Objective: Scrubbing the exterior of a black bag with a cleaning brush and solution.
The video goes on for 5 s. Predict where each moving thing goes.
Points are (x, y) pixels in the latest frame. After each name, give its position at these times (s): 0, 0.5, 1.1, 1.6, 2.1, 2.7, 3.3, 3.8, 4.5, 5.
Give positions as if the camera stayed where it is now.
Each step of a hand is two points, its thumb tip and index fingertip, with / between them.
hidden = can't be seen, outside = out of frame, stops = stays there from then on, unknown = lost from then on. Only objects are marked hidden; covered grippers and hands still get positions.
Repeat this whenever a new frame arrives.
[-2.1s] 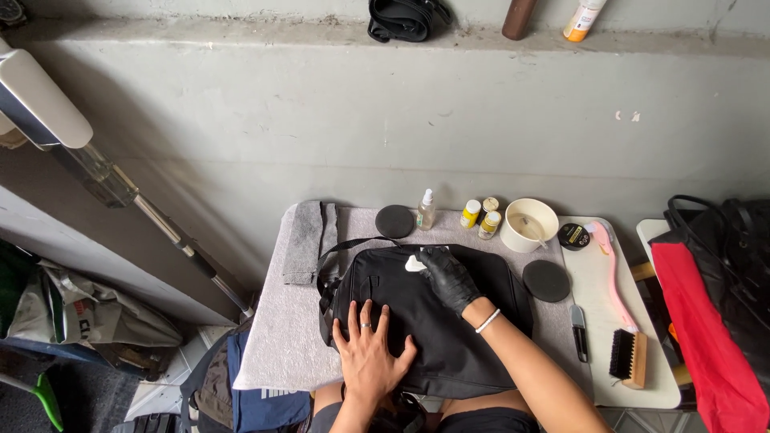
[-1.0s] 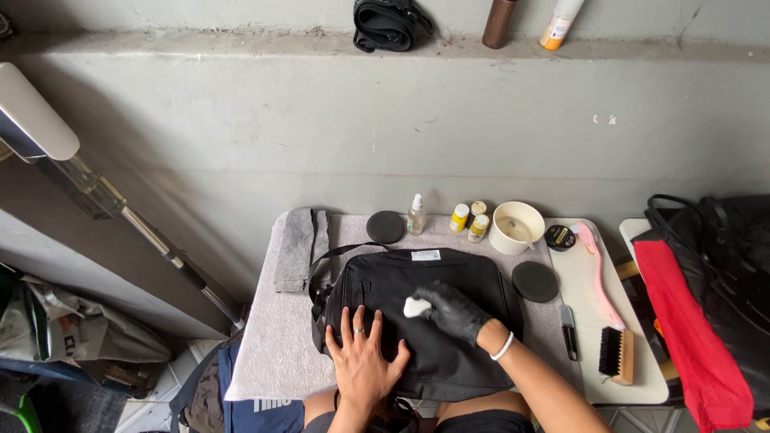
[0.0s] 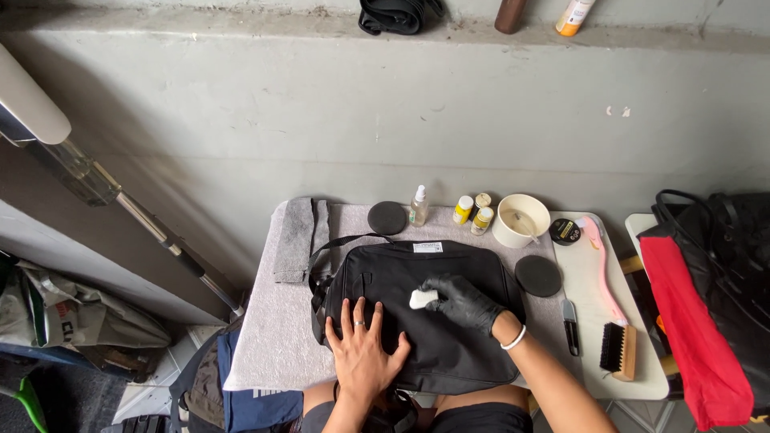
small white cleaning brush: (423, 298) (416, 272) (418, 260) (432, 301) (425, 263) (432, 276) (442, 297) (435, 268) (439, 263) (449, 297)
right hand: (419, 306)/(415, 293) (429, 276)/(414, 263) (423, 266)/(418, 253) (437, 307)/(430, 291) (440, 268)/(425, 255) (432, 282)/(429, 265) (443, 306)/(439, 285) (447, 272)/(434, 258) (447, 270)/(441, 256) (448, 306)/(445, 287)

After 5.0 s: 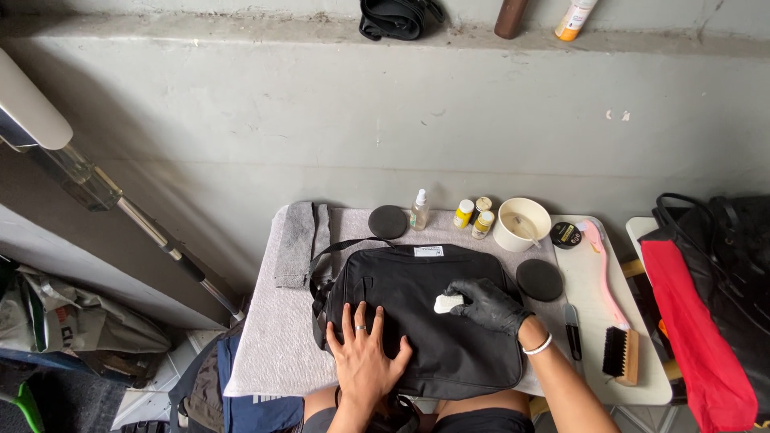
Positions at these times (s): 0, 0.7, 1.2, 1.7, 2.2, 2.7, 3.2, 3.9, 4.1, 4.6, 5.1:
small white cleaning brush: (449, 303) (445, 295) (448, 269) (456, 306) (451, 265) (468, 300) (461, 266) (440, 276) (407, 273) (430, 271) (464, 266)
right hand: (448, 313)/(444, 293) (446, 304)/(442, 285) (453, 274)/(446, 259) (456, 316)/(453, 293) (465, 271)/(450, 256) (471, 309)/(464, 290) (474, 275)/(462, 258) (434, 283)/(445, 266) (400, 280)/(413, 262) (425, 279)/(433, 269) (457, 270)/(472, 260)

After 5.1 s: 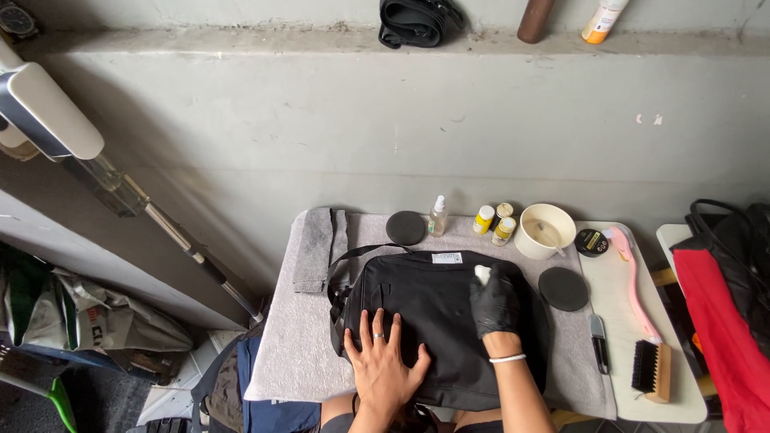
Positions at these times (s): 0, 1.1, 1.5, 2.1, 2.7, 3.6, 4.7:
small white cleaning brush: (482, 274) (405, 287) (453, 290) (439, 277) (401, 281) (475, 283) (416, 280)
right hand: (475, 278)/(491, 268) (400, 295)/(409, 286) (445, 297)/(456, 291) (432, 281)/(443, 272) (395, 289)/(404, 270) (467, 286)/(482, 279) (413, 290)/(419, 275)

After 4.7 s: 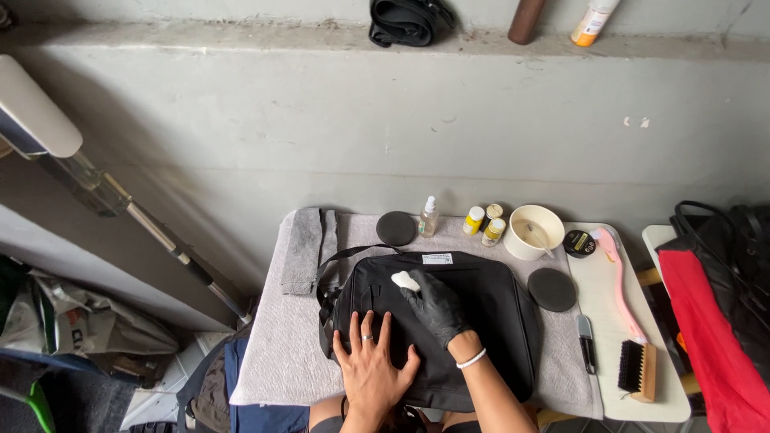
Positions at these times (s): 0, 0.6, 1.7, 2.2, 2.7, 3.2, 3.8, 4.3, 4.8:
small white cleaning brush: (405, 280) (374, 287) (366, 285) (384, 292) (389, 283) (441, 279) (477, 270) (456, 284) (438, 281)
right hand: (403, 290)/(409, 275) (376, 295)/(368, 277) (363, 289)/(359, 276) (387, 299)/(381, 284) (388, 287)/(384, 275) (448, 287)/(442, 272) (479, 280)/(483, 263) (461, 294)/(459, 278) (438, 290)/(443, 274)

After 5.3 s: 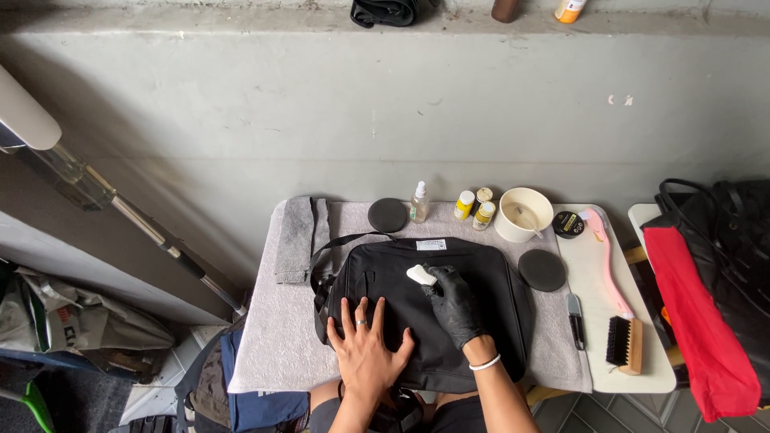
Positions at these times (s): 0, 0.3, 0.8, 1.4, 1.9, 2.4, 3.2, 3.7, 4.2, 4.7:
small white cleaning brush: (421, 275) (454, 268) (400, 283) (394, 275) (390, 272) (380, 282) (382, 274) (383, 275) (407, 275) (428, 267)
right hand: (425, 286)/(425, 267) (457, 279)/(460, 260) (404, 293)/(404, 275) (401, 283)/(395, 267) (394, 282)/(392, 262) (384, 288)/(381, 273) (384, 280)/(382, 266) (385, 281)/(384, 266) (409, 282)/(407, 268) (431, 272)/(431, 257)

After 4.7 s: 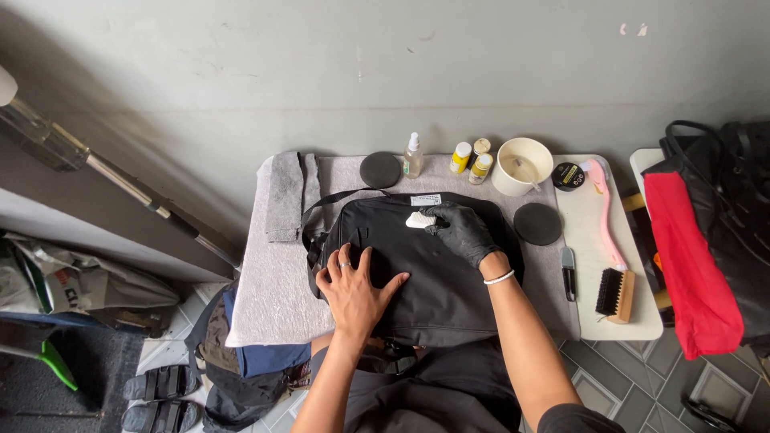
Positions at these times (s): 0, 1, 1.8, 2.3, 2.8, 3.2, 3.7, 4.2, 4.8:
small white cleaning brush: (420, 220) (507, 222) (389, 231) (482, 219) (435, 218) (474, 211) (483, 239) (537, 272) (543, 283)
left hand: (406, 277)/(368, 252) (405, 276)/(368, 253) (405, 266)/(379, 208) (412, 261)/(379, 207) (414, 259)/(378, 207) (415, 256)/(379, 205) (416, 254)/(379, 204) (415, 262)/(380, 212) (346, 289)/(346, 274)
right hand: (422, 225)/(422, 210) (511, 226)/(517, 205) (389, 239)/(388, 223) (481, 229)/(482, 211) (443, 232)/(439, 209) (476, 226)/(478, 204) (484, 254)/(489, 233) (535, 280)/(552, 266) (532, 291)/(559, 274)

